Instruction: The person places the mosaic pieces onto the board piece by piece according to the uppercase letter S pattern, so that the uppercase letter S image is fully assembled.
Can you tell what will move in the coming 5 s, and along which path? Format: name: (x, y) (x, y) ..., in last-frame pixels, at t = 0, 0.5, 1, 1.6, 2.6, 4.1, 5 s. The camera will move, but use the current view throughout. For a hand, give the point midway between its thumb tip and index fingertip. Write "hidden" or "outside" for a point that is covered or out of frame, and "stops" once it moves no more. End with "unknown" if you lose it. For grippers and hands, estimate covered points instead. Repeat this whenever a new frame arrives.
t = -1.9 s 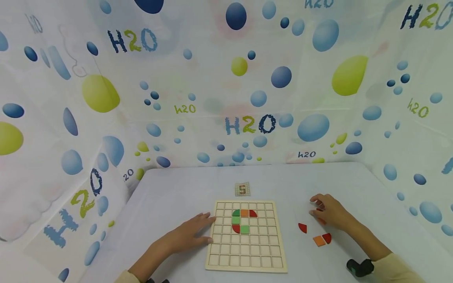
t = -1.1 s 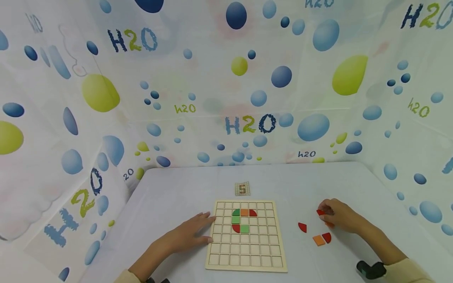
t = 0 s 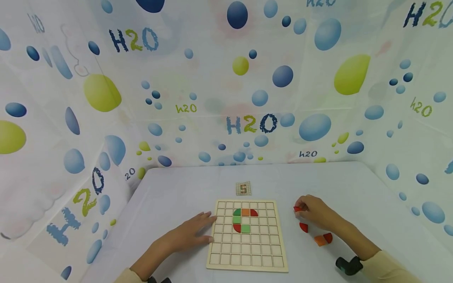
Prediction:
red quarter-circle mosaic piece: (298, 209) (270, 219) (255, 226) stops
right hand: (290, 212) (262, 221) (248, 229) (246, 231) (245, 232) (318, 213) (325, 223)

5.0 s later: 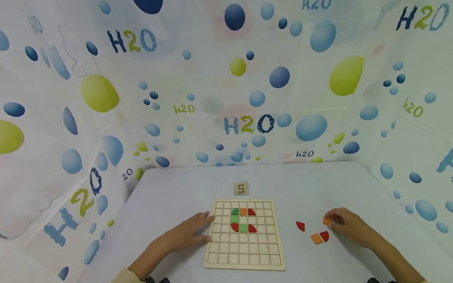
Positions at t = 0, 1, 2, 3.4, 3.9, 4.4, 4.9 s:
orange square mosaic piece: (328, 222) (321, 216) (266, 225) (252, 238) stops
right hand: (321, 222) (315, 217) (259, 226) (246, 241) (280, 219) (293, 222) (293, 222)

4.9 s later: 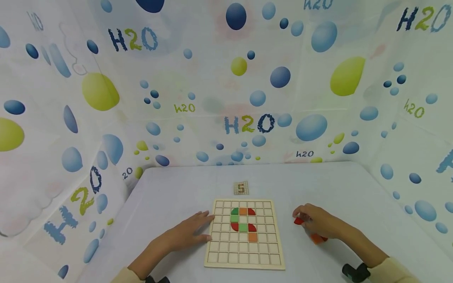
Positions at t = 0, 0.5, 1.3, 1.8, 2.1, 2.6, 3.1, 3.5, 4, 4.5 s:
red quarter-circle mosaic piece: (299, 222) (295, 220) (291, 221) (275, 224) (259, 237) (253, 243) stops
right hand: (293, 222) (289, 223) (283, 225) (266, 228) (251, 241) (246, 250) (247, 252) (247, 251) (259, 241) (297, 230)

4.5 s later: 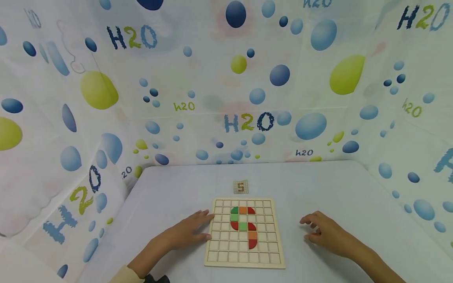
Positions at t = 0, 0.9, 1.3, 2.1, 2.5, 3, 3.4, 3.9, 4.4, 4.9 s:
orange square mosaic piece: (315, 240) (315, 238) (309, 234) (285, 234) (266, 236) (247, 242) (241, 247) stops
right hand: (296, 232) (308, 241) (301, 238) (276, 236) (256, 237) (239, 243) (232, 252) (232, 252) stops

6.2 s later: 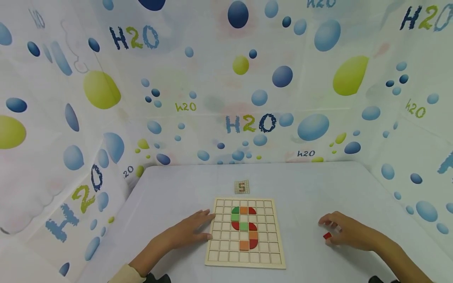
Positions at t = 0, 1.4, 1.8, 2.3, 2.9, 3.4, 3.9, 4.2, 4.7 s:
red quarter-circle mosaic piece: (327, 236) (325, 237) (311, 230) (275, 224) (237, 239) (233, 243) stops
right hand: (316, 232) (319, 240) (303, 235) (267, 227) (230, 242) (226, 247) stops

